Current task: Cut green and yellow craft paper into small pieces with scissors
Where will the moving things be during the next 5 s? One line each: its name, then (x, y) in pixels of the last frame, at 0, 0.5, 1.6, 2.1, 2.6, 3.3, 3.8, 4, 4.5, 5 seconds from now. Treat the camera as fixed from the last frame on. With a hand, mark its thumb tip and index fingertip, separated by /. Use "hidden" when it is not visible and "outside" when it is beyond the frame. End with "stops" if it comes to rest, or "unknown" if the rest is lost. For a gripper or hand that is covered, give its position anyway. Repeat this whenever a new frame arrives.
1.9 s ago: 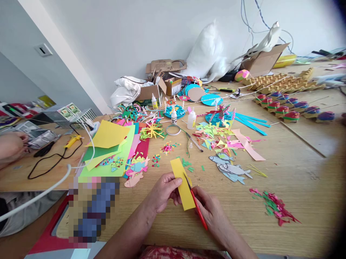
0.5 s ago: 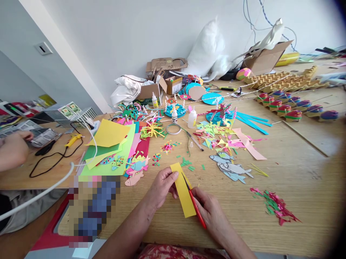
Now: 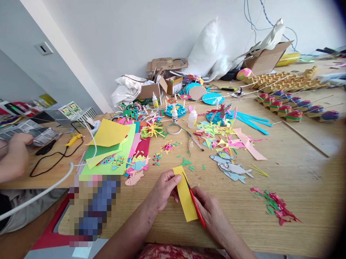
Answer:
red-handled scissors: (195, 203) (196, 204) (199, 200) (200, 202) (209, 213) (213, 216) (217, 220) (217, 219) (214, 213) (219, 206)
wide yellow paper strip: (185, 194) (188, 199) (184, 200) (189, 203) (198, 216) (201, 219) (204, 224) (203, 223) (200, 214) (201, 207)
thin yellow paper sliver: hidden hidden (186, 172) (186, 172) (187, 175) (190, 180) (196, 189) (196, 188) hidden hidden
left hand: (183, 176)/(184, 181) (186, 179)/(186, 185) (181, 182)/(182, 185) (189, 188)/(189, 192) (178, 163)/(180, 160) (181, 167)/(185, 166) (191, 182)/(190, 184) (191, 183)/(191, 184) (157, 129)/(159, 132) (164, 124)/(165, 123)
right hand: (188, 193)/(187, 204) (189, 193)/(189, 204) (193, 194)/(197, 203) (194, 204)/(196, 203) (207, 216)/(210, 218) (208, 219)/(213, 221) (213, 224)/(217, 224) (213, 224)/(217, 224) (211, 225)/(216, 223) (207, 208)/(212, 208)

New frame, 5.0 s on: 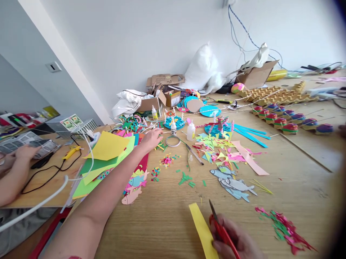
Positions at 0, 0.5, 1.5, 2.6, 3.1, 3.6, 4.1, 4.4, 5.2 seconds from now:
red-handled scissors: (222, 231) (206, 195) (194, 224) (192, 222) (191, 222) (193, 225) stops
wide yellow paper strip: (203, 232) (190, 192) (164, 169) (166, 173) (166, 175) (170, 180) (172, 182) (174, 185) (176, 189)
left hand: (163, 138)/(164, 136) (192, 197)/(194, 196) (177, 186)/(177, 187) (180, 189)/(180, 192) (175, 186)/(176, 189) (179, 190)/(180, 194) (180, 194)/(180, 198) (182, 197)/(182, 203) (179, 191)/(181, 197)
right hand: (210, 234)/(215, 233) (192, 197)/(198, 194) (187, 216)/(194, 229) (185, 211)/(191, 227) (185, 214)/(192, 229) (185, 214)/(192, 229) (184, 213)/(188, 229) stops

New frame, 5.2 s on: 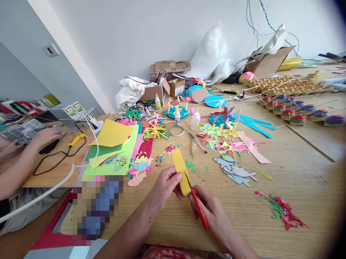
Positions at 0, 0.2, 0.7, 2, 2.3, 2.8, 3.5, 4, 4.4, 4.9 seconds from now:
wide yellow paper strip: (182, 172) (181, 173) (181, 172) (184, 182) (188, 187) (189, 190) (187, 195) (189, 201) (192, 207) (192, 206)
left hand: (185, 173)/(186, 180) (186, 174)/(186, 180) (184, 174)/(185, 180) (181, 170)/(182, 178) (185, 174)/(186, 182) (187, 177)/(187, 184) (183, 175)/(183, 183) (186, 180)/(186, 187) (188, 183)/(189, 190) (188, 184)/(187, 192)

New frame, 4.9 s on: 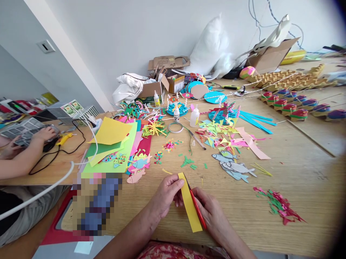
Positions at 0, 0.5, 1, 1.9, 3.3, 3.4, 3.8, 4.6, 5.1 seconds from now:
red-handled scissors: (196, 204) (197, 194) (216, 193) (209, 197) (201, 175) (200, 175) (199, 182) (211, 150) (195, 170)
wide yellow paper strip: (190, 202) (180, 193) (204, 193) (198, 195) (184, 162) (183, 162) (183, 170) (189, 175) (179, 156)
thin yellow paper sliver: (168, 173) (168, 173) (184, 181) hidden hidden hidden hidden hidden hidden
left hand: (186, 181)/(185, 189) (178, 178)/(178, 183) (173, 175)/(177, 176) (154, 121)/(154, 120) (177, 168)/(190, 169) (177, 169)/(191, 169) (176, 159)/(170, 143) (184, 180)/(184, 181) (181, 165)/(178, 169)
right hand: (189, 195)/(188, 205) (187, 198)/(190, 196) (202, 196)/(207, 194) (197, 200)/(202, 198) (188, 179)/(194, 175) (186, 179)/(192, 175) (192, 189)/(194, 183) (198, 155)/(205, 150) (182, 174)/(189, 170)

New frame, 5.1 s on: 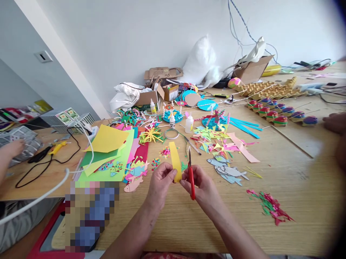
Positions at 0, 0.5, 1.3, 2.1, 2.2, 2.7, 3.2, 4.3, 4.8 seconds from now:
red-handled scissors: (191, 176) (194, 176) (206, 183) (202, 174) (204, 174) (207, 211) (200, 215) (200, 225) (203, 228)
wide yellow paper strip: (176, 162) (176, 167) (177, 167) (188, 172) (190, 172) (178, 174) (186, 177) (185, 189) (188, 192)
left hand: (178, 171)/(176, 175) (182, 184)/(184, 183) (183, 184)/(185, 185) (184, 188)/(181, 190) (184, 186)/(183, 188) (178, 179)/(178, 184) (183, 185)/(183, 190) (186, 199)/(184, 204) (190, 203)/(187, 207)
right hand: (179, 180)/(186, 175) (183, 181)/(188, 176) (194, 185)/(198, 185) (188, 179)/(195, 171) (190, 176)/(197, 171) (195, 202)/(199, 210) (189, 205)/(197, 217) (191, 216)/(200, 232) (193, 218)/(201, 234)

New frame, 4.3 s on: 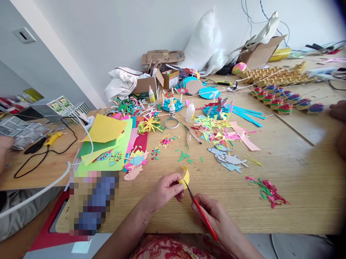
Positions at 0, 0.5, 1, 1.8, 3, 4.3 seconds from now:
red-handled scissors: (200, 210) (203, 212) (203, 212) (223, 205) (198, 176) (193, 204)
wide yellow paper strip: (186, 177) (189, 180) (190, 181) (199, 172) stops
small yellow paper piece: hidden hidden hidden (184, 182) (184, 178) (180, 173)
left hand: (187, 186)/(184, 191) (191, 190)/(188, 194) (191, 191)/(189, 196) (183, 183)/(180, 184) (185, 181)/(184, 187) (182, 176)/(182, 182)
right hand: (191, 202)/(199, 216) (193, 204)/(201, 218) (193, 204)/(200, 218) (217, 202)/(224, 210) (186, 178)/(191, 177) (186, 193)/(189, 205)

